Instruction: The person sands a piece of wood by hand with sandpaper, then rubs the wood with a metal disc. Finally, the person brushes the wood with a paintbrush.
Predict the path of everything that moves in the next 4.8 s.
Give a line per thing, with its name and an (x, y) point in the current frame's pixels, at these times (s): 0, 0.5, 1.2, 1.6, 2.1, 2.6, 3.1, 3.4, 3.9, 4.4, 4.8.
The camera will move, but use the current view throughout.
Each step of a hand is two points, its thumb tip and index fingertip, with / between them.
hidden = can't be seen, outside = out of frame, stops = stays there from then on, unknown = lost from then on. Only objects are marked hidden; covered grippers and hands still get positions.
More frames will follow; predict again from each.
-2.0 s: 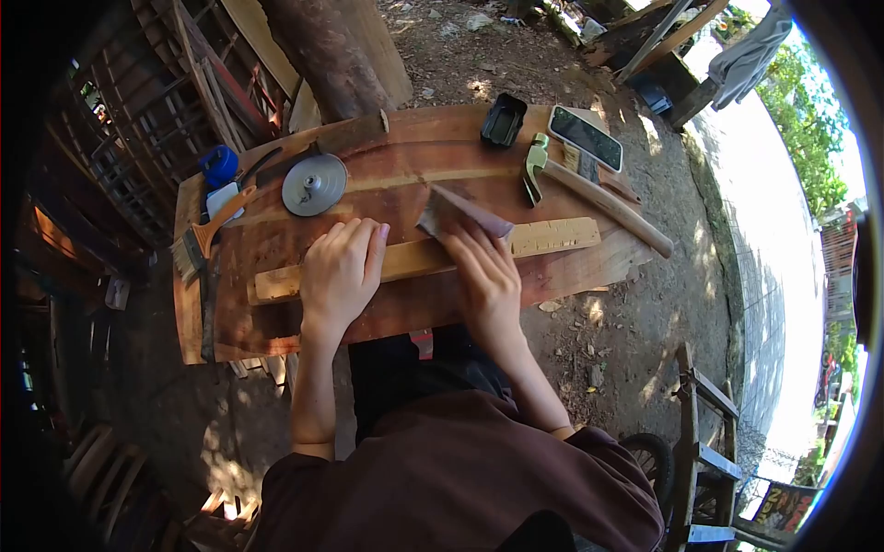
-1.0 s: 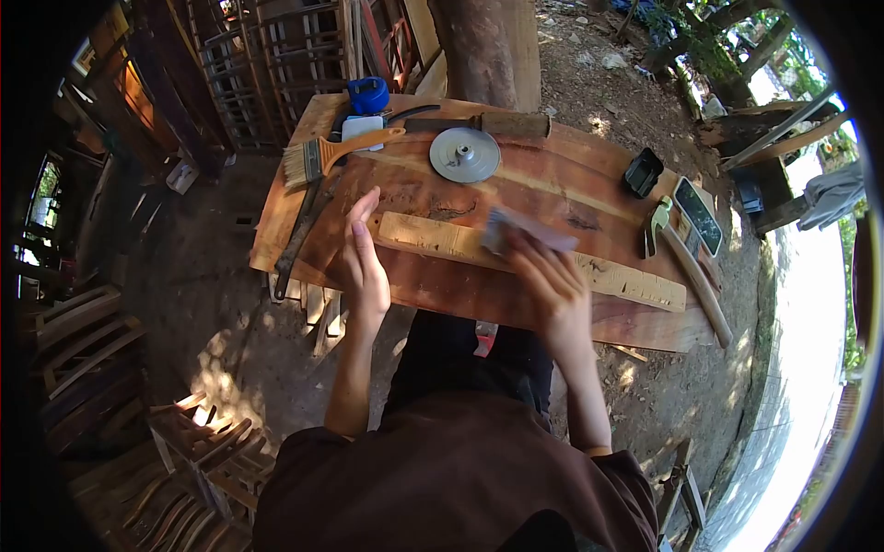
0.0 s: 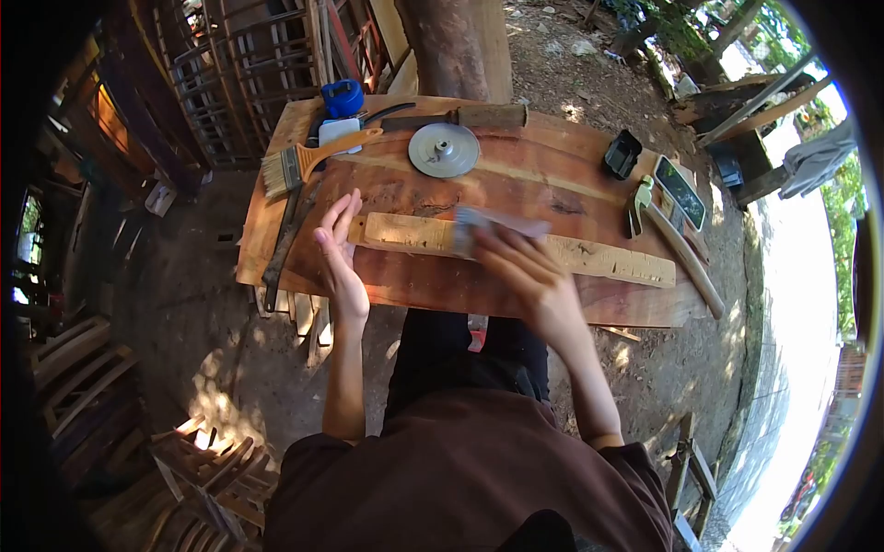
long pale wooden plank: (517, 248) (535, 250) (538, 252) (533, 248) (531, 250) (526, 249) (526, 260) (522, 269) (521, 262) stops
folded reddish sandpaper: (495, 233) (582, 245) (575, 242) (582, 218) (453, 218) (695, 271) (680, 266) (684, 268) (613, 249) (387, 241) (521, 249)
left hand: (312, 230)/(346, 195) (314, 229)/(346, 195) (350, 221)/(360, 198) (356, 223)/(368, 201) (353, 225)/(338, 191) (360, 227)/(358, 208) (352, 227)/(357, 224) (349, 221)/(359, 233) (342, 212)/(353, 223) (283, 226)/(314, 220) (290, 226)/(317, 221)
right hand: (504, 279)/(488, 251) (587, 282)/(582, 259) (585, 283)/(583, 258) (580, 261)/(577, 231) (466, 265)/(452, 240) (686, 294)/(689, 277) (684, 292)/(687, 280) (683, 290)/(689, 276) (611, 284)/(605, 260) (403, 295)/(378, 269) (527, 296)/(506, 267)

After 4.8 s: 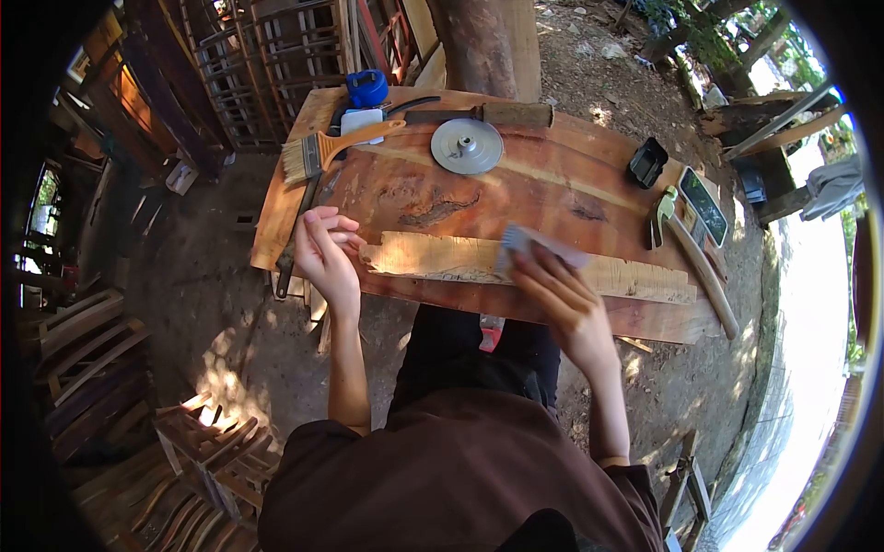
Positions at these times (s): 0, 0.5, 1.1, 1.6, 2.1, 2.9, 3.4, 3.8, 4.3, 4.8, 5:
long pale wooden plank: (533, 268) (539, 269) (557, 269) (546, 270) (546, 269) (546, 269) (536, 264) (533, 261) (527, 254) (533, 258) (537, 253)
folded reddish sandpaper: (539, 253) (541, 266) (475, 248) (593, 253) (713, 284) (616, 190) stops
round metal disc: (466, 145) (466, 145) (466, 145) (466, 145) (466, 145) (464, 161) (444, 238) (493, 246) (530, 261) (531, 268) (493, 250)
left hand: (306, 214)/(334, 211) (297, 216)/(331, 210) (328, 210)/(357, 208) (333, 208)/(357, 210) (423, 178)/(414, 161) (437, 111)/(466, 127) (470, 281)/(460, 225) (523, 277)/(523, 230) (562, 288)/(556, 244) (564, 296)/(559, 251) (523, 268)/(519, 225)
right hand: (541, 301)/(521, 270) (553, 307)/(537, 281) (483, 302)/(480, 267) (593, 292)/(589, 265) (701, 307)/(706, 288) (616, 248)/(614, 211) (563, 297)/(577, 251) (561, 295)/(575, 249) (563, 296)/(581, 252) (570, 295)/(594, 248) (570, 296)/(598, 254)

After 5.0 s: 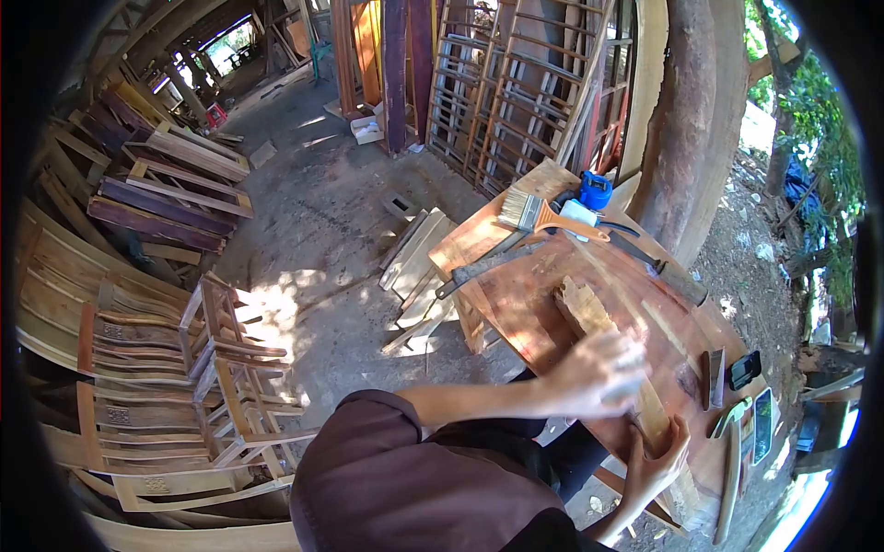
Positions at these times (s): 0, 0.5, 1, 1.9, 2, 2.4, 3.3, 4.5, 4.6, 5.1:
long pale wooden plank: (639, 393) (639, 392) (641, 402) (658, 412) (659, 411) (660, 410) (651, 404) stops
round metal disc: (617, 373) (644, 410) (649, 415) (605, 324) (601, 318) (673, 419) (660, 407) (689, 450) (706, 475) (651, 399)
left hand: (630, 398)/(647, 366) (649, 438)/(674, 409) (663, 430)/(681, 405) (630, 341)/(627, 308) (631, 336)/(624, 303) (658, 431)/(674, 416) (625, 326)/(620, 324) (623, 328)/(616, 328) stops
right hand: (640, 438)/(678, 418) (644, 440)/(675, 423) (639, 435)/(672, 423) (646, 429)/(683, 413) (645, 428)/(684, 407) (628, 442)/(685, 404) (639, 392)/(661, 378) (679, 428)/(700, 418) (704, 456)/(722, 449) (634, 382)/(656, 369)

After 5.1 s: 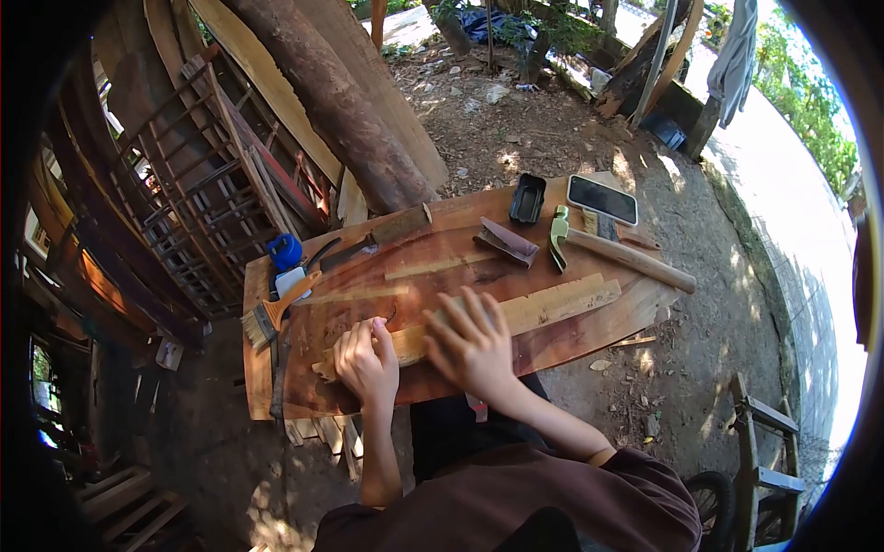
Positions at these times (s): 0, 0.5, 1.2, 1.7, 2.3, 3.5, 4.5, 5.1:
round metal disc: (460, 330) (603, 292) (456, 331) (576, 297) (511, 312) (600, 282) (586, 290) (582, 290)
left hand: (376, 321)/(379, 326) (376, 321)/(379, 324) (376, 324)/(381, 327) (378, 321)/(379, 326) (374, 323)/(378, 327) (375, 322)/(381, 326) (434, 358)/(395, 331) (425, 343)/(401, 332)
right hand: (430, 340)/(431, 313) (580, 286)/(585, 264) (429, 354)/(426, 324) (551, 295)/(558, 271) (489, 324)/(485, 298) (576, 276)/(588, 259) (560, 294)/(575, 264) (556, 291)/(572, 263)

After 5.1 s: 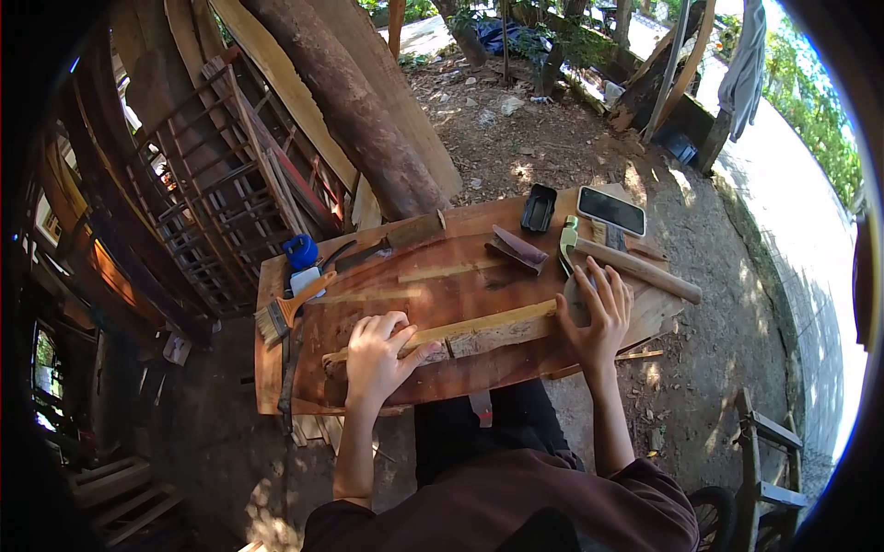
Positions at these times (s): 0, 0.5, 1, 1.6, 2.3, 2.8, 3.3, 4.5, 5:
round metal disc: (588, 297) (508, 303) (589, 291) (551, 300) (463, 319) (620, 289) (481, 318) (560, 297) (499, 311)
left hand: (435, 344)/(412, 332) (416, 311)/(401, 325) (408, 305)/(399, 320) (401, 308)/(396, 318) (401, 307)/(396, 320) (401, 305)/(395, 323) (401, 306)/(395, 321) (402, 308)/(394, 322) (401, 309)/(400, 294)
right hand: (563, 297)/(579, 270) (482, 312)/(492, 282) (562, 286)/(577, 262) (525, 310)/(531, 279) (437, 338)/(443, 306) (599, 282)/(614, 266) (455, 339)/(459, 309) (534, 303)/(542, 276) (473, 330)/(475, 297)

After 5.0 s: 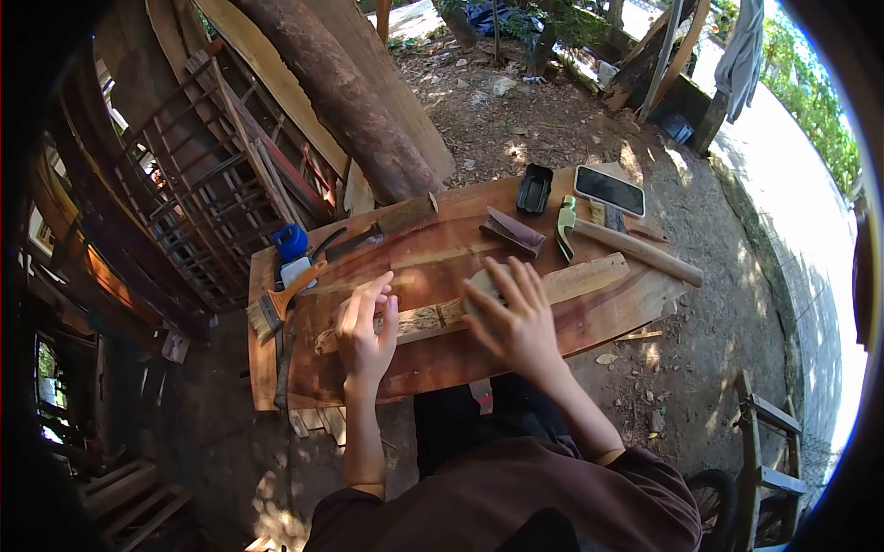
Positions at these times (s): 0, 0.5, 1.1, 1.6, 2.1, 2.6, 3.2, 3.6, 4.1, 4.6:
long pale wooden plank: (474, 309) (476, 307) (480, 306) (480, 311) (480, 310) (480, 323) stops
round metal disc: (496, 297) (430, 327) (386, 313) (476, 300) (343, 303) (492, 307) (361, 319) (490, 309) (340, 335) (400, 323)
left hand: (393, 298)/(392, 283) (462, 339)/(428, 289) (420, 315)/(387, 282) (507, 301)/(482, 262) (371, 293)/(337, 269) (519, 310)/(502, 272) (381, 307)/(362, 286) (516, 310)/(507, 279) (362, 326)/(343, 302) (422, 316)/(411, 294)
right hand: (470, 318)/(470, 283) (510, 280)/(508, 260) (524, 297)/(525, 289) (527, 303)/(527, 291) (528, 302)/(529, 292) (533, 303)/(532, 298) (531, 302)/(532, 298) (531, 301)/(533, 298) (518, 292)/(530, 306) (515, 292)/(528, 305)

